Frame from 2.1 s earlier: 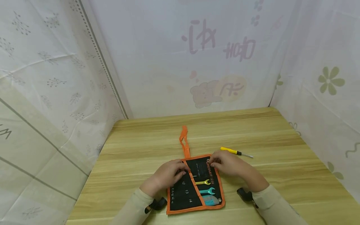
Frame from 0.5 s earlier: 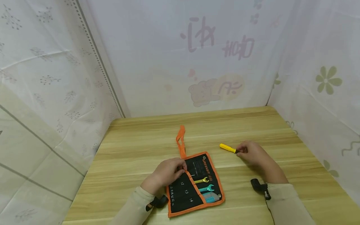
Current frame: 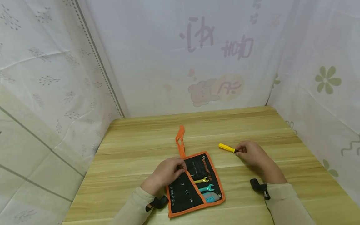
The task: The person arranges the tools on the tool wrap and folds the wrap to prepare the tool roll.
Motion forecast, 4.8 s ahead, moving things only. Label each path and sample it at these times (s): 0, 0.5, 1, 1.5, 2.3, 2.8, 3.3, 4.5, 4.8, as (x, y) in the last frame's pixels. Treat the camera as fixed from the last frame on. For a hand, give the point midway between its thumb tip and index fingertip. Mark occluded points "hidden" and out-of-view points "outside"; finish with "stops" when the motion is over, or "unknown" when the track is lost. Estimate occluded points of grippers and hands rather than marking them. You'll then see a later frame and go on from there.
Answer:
yellow-handled screwdriver: (232, 150) (222, 151) (212, 153) (206, 156) (201, 162) (200, 163) (199, 164) stops
right hand: (232, 153) (221, 154) (212, 156) (205, 159) (201, 162) (199, 164) (197, 163) (196, 166) (196, 166)

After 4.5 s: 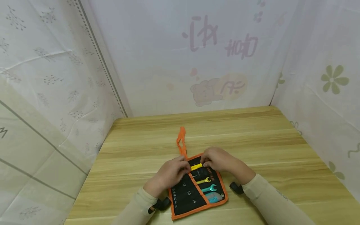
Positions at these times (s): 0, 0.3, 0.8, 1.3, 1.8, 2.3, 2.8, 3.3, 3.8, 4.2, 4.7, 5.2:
yellow-handled screwdriver: (200, 166) (199, 166) (198, 166) (197, 168) (197, 167) (200, 168) (200, 167) (197, 168) (194, 169) (193, 169) stops
right hand: (198, 166) (198, 166) (196, 167) (195, 169) (198, 169) (208, 168) (211, 167) (206, 167) (204, 168) (203, 169) (200, 169) (199, 170)

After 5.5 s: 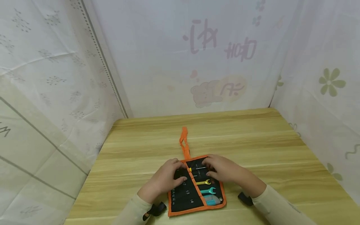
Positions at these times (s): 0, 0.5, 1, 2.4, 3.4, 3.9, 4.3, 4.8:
black tool wrap with orange trim: (196, 186) (196, 185) (196, 184) (193, 161) (193, 161) (194, 160) stops
left hand: (182, 174) (178, 185) (178, 186) (177, 163) (177, 176) (177, 174) (175, 170) (172, 167)
right hand: (200, 171) (205, 184) (208, 187) (203, 167) (204, 175) (204, 173) (206, 170) (206, 164)

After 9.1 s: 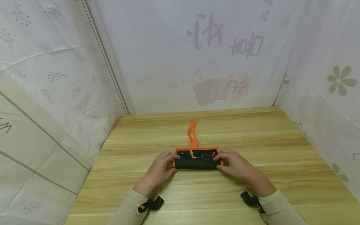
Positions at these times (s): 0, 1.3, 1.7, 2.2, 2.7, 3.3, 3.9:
black tool wrap with orange trim: (197, 159) (199, 162) (199, 166) (199, 166) (199, 163) (199, 169) (199, 166)

